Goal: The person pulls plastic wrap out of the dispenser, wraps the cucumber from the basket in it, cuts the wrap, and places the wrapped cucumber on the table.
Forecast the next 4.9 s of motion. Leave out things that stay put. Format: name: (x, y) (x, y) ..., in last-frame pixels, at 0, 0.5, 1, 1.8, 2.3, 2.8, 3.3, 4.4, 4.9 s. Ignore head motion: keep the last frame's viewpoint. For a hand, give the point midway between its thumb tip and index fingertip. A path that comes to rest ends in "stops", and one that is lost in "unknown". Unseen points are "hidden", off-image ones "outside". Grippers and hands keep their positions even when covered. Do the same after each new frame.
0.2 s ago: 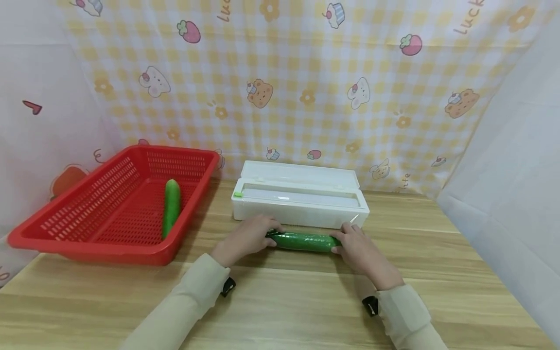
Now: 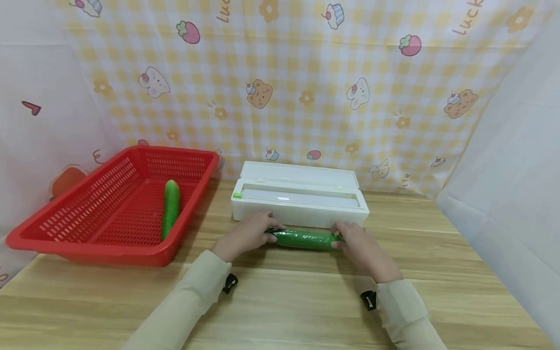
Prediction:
left hand: (277, 236) (274, 231) (258, 200) (232, 196) (234, 194) (234, 190) (237, 192) (240, 197) (241, 199)
right hand: (330, 240) (328, 235) (307, 225) (233, 209) (234, 206) (236, 205) (241, 206) (296, 211) (302, 211)

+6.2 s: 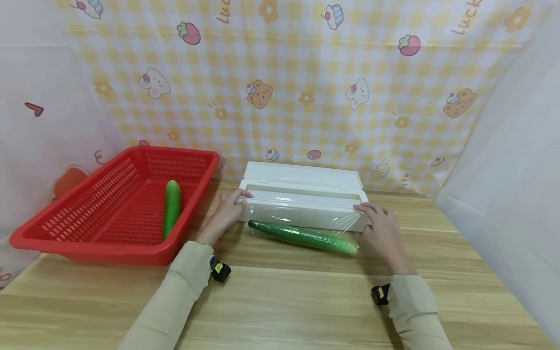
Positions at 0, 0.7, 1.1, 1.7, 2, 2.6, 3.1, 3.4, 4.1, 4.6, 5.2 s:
long green cucumber: (304, 237) (304, 237) (304, 237) (304, 236) (303, 237) (303, 239) (301, 253) (300, 258) stops
clear plastic wrap sheet: (304, 224) (304, 224) (304, 224) (304, 223) (303, 223) (303, 229) (303, 241) (302, 250) (302, 255) stops
left hand: (244, 199) (244, 199) (243, 192) (286, 236) (286, 238) (285, 239) (281, 247) (279, 254) (279, 263) (283, 258) (282, 257)
right hand: (361, 217) (366, 218) (347, 222) (321, 240) (320, 242) (319, 243) (319, 255) (319, 262) (318, 262) (320, 259) (323, 258)

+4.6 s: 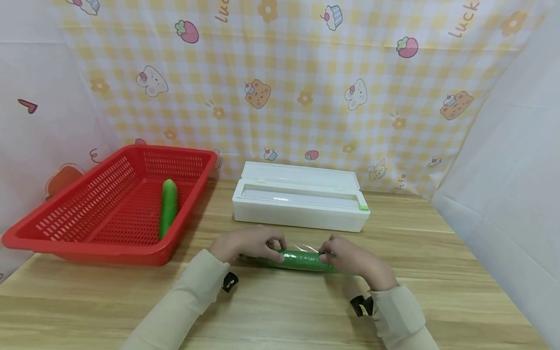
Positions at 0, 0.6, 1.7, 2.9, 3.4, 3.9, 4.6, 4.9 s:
long green cucumber: (298, 261) (298, 260) (297, 255) (301, 250) (302, 247) (303, 244) (311, 225) (320, 241)
clear plastic wrap sheet: (299, 255) (299, 256) (297, 254) (301, 250) (302, 247) (303, 244) (311, 225) (320, 241)
left hand: (280, 258) (280, 257) (275, 244) (290, 249) (286, 247) (282, 247) (303, 236) (315, 256)
right hand: (318, 259) (320, 259) (317, 262) (319, 258) (320, 250) (322, 242) (336, 197) (342, 210)

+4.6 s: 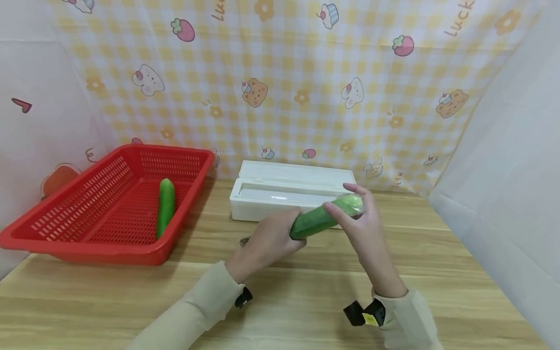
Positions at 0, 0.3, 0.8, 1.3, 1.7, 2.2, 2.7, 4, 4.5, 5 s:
long green cucumber: (308, 224) (317, 239) (313, 262) (327, 247) (324, 247) (318, 250) (319, 250) (339, 216) (345, 232) (352, 251)
clear plastic wrap sheet: (308, 224) (317, 239) (313, 262) (327, 247) (324, 247) (318, 250) (319, 250) (339, 216) (345, 232) (352, 251)
left hand: (301, 234) (313, 254) (306, 284) (330, 250) (326, 250) (322, 255) (325, 251) (284, 233) (287, 240) (289, 266)
right hand: (333, 195) (339, 208) (365, 229) (392, 212) (380, 215) (377, 218) (370, 218) (421, 184) (434, 207) (455, 223)

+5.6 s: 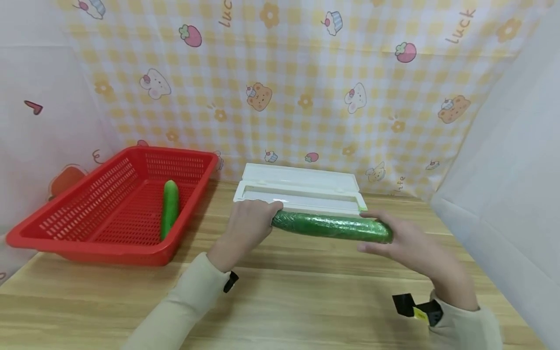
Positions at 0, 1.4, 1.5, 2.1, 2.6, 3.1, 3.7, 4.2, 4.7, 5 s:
long green cucumber: (321, 226) (301, 220) (303, 222) (308, 225) (313, 214) (311, 217) (309, 221) (306, 230) (307, 239) (307, 238)
clear plastic wrap sheet: (321, 226) (301, 220) (303, 222) (308, 225) (313, 214) (311, 217) (309, 221) (306, 230) (307, 239) (307, 238)
left hand: (265, 216) (272, 224) (269, 225) (274, 218) (268, 202) (264, 211) (289, 222) (288, 228) (294, 237) (294, 235)
right hand: (356, 230) (347, 223) (342, 228) (347, 237) (363, 229) (365, 225) (359, 230) (332, 237) (325, 247) (325, 247)

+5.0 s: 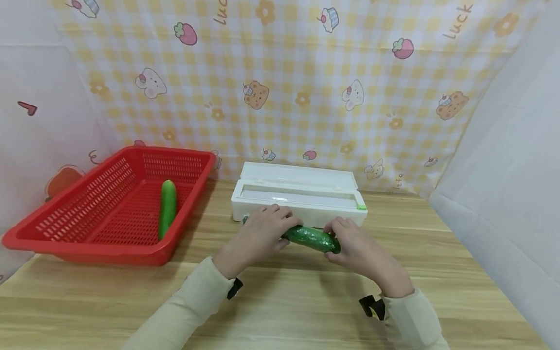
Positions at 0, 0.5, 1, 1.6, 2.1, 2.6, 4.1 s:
long green cucumber: (305, 236) (317, 223) (354, 204) (390, 211) (396, 226) (397, 234) (393, 233)
clear plastic wrap sheet: (305, 236) (317, 223) (354, 204) (390, 211) (396, 226) (397, 234) (393, 233)
left hand: (292, 234) (286, 213) (258, 212) (258, 213) (258, 213) (258, 214) (254, 206)
right hand: (323, 246) (336, 239) (368, 222) (396, 226) (400, 239) (400, 249) (344, 218)

